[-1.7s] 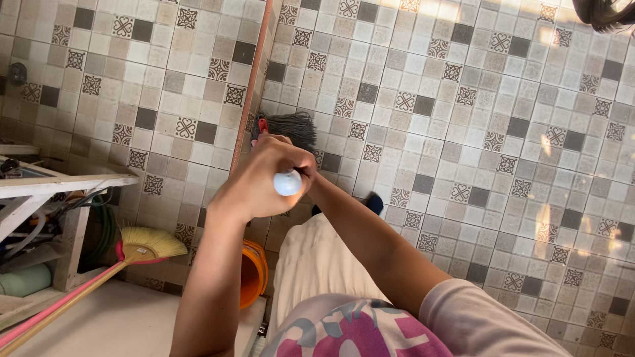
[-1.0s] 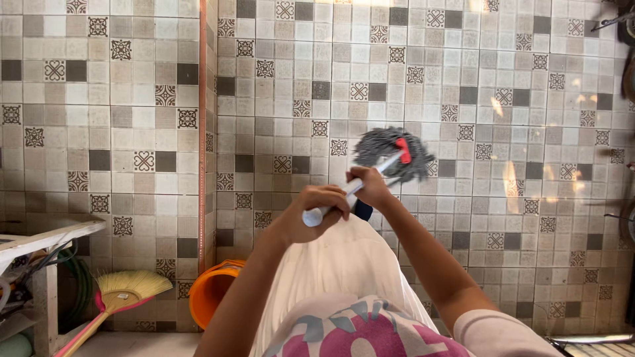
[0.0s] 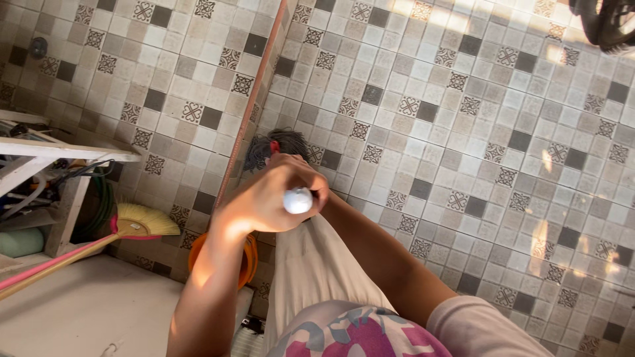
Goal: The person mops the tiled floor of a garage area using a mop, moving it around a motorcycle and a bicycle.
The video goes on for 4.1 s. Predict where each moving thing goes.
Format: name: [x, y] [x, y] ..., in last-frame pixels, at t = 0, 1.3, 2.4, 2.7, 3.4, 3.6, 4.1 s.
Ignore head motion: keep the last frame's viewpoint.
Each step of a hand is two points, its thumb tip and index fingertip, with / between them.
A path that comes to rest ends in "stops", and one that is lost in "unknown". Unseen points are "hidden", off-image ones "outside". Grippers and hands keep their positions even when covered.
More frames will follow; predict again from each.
string mop with grey head and pale blue handle: [284, 167] [252, 281] [271, 338] outside outside outside outside
left hand: [316, 205]/[311, 203] [272, 342]/[271, 345] outside outside outside outside outside
right hand: [279, 189]/[278, 186] [244, 260]/[256, 256] [261, 309]/[267, 308] [202, 325]/[220, 319] [247, 338]/[256, 332] [242, 342]/[246, 333] [228, 329]/[238, 317]

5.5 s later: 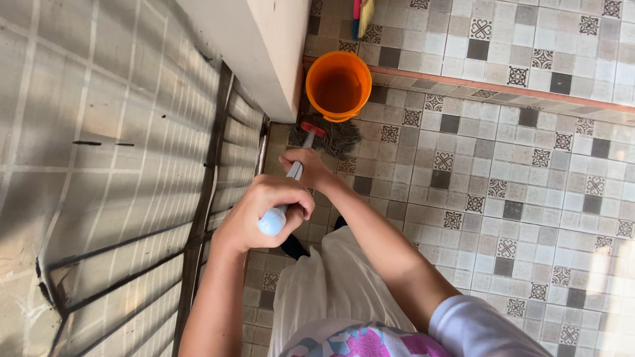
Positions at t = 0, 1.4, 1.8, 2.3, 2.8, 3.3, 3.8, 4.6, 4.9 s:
string mop with grey head and pale blue handle: [297, 167] [284, 175] [365, 192] [366, 186] [281, 187] [354, 217] [369, 234] [281, 292] [354, 298]
left hand: [297, 211]/[304, 212] [310, 223]/[314, 216] [347, 233]/[355, 236] [313, 199]/[321, 197] [301, 212]/[303, 209] [330, 255]/[335, 255] [321, 266]/[327, 267] outside outside
right hand: [281, 162]/[294, 167] [270, 179]/[279, 180] [350, 178]/[353, 188] [349, 192]/[345, 184] [267, 196]/[261, 191] [337, 207]/[337, 207] [353, 223]/[352, 219] [266, 269]/[271, 263] [340, 272]/[343, 269]

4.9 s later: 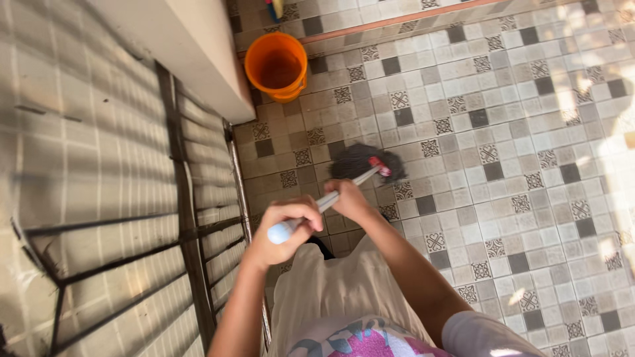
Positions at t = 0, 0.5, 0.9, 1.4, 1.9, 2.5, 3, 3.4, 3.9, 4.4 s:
string mop with grey head and pale blue handle: [337, 194] [314, 189] [255, 212] [327, 211] [322, 206] [276, 258] [402, 272] [370, 285] [300, 331] [376, 313]
left hand: [311, 227]/[317, 227] [268, 216]/[276, 217] [268, 231]/[267, 228] [299, 245]/[305, 245] [276, 232]/[282, 230] [299, 292]/[305, 286] [396, 335]/[409, 336] outside outside outside
right hand: [327, 196]/[328, 194] [301, 189]/[306, 190] [241, 220]/[236, 220] [321, 207]/[321, 205] [316, 209]/[311, 201] [270, 248]/[261, 247] [384, 252]/[388, 254] [350, 269]/[351, 265] [283, 315]/[290, 308] [356, 289]/[356, 285]

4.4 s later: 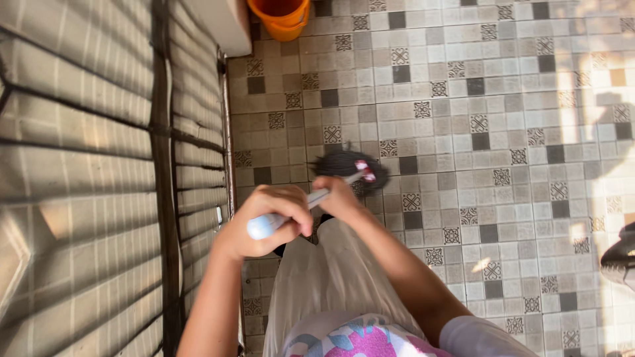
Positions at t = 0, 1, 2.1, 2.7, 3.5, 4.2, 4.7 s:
string mop with grey head and pale blue handle: [323, 193] [274, 198] [373, 222] [232, 284] [367, 274] [243, 304] [307, 313]
left hand: [295, 231]/[303, 231] [289, 203]/[288, 202] [334, 255]/[340, 253] [228, 341]/[234, 334] [334, 324]/[345, 325] outside/[236, 356] outside
right hand: [315, 194]/[315, 191] [258, 196]/[244, 193] [367, 214]/[368, 212] [224, 253]/[217, 247] [361, 258]/[364, 254] [224, 278]/[223, 264] [287, 288]/[290, 279]

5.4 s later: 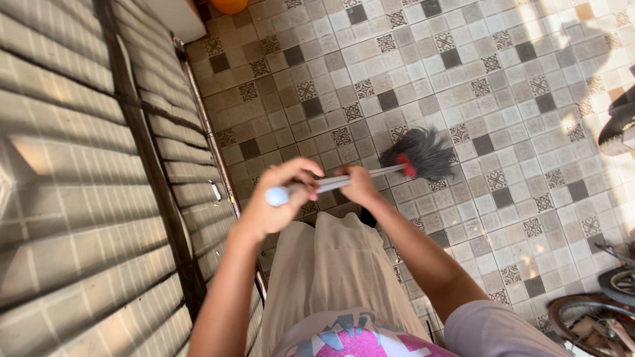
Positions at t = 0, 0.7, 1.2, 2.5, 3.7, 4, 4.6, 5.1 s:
string mop with grey head and pale blue handle: [349, 179] [322, 234] [436, 235] [316, 353] outside outside [486, 298] outside
left hand: [303, 191]/[318, 176] [362, 250]/[367, 243] [456, 287]/[472, 280] outside outside outside outside outside
right hand: [342, 181]/[337, 175] [295, 218]/[289, 215] [407, 221]/[414, 222] [299, 334]/[302, 324] [284, 342]/[279, 334] [310, 353]/[297, 342] [461, 276]/[458, 269] [380, 351]/[376, 348]

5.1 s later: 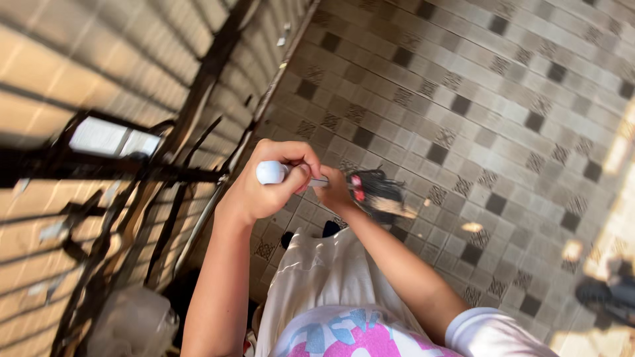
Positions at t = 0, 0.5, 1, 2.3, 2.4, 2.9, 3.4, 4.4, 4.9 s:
string mop with grey head and pale blue handle: [321, 181] [203, 221] outside [157, 328] [145, 354] [183, 324] [274, 217] [234, 355] [312, 241]
left hand: [303, 174]/[311, 179] [147, 283]/[161, 276] outside outside outside outside [264, 290]/[269, 283] outside [307, 318]/[308, 308]
right hand: [313, 181]/[311, 178] [212, 214]/[223, 209] [149, 351]/[147, 348] [179, 312]/[181, 307] [176, 338]/[171, 332] [207, 303]/[207, 305] [290, 212]/[289, 207] [254, 334]/[245, 333] [316, 229]/[319, 224]

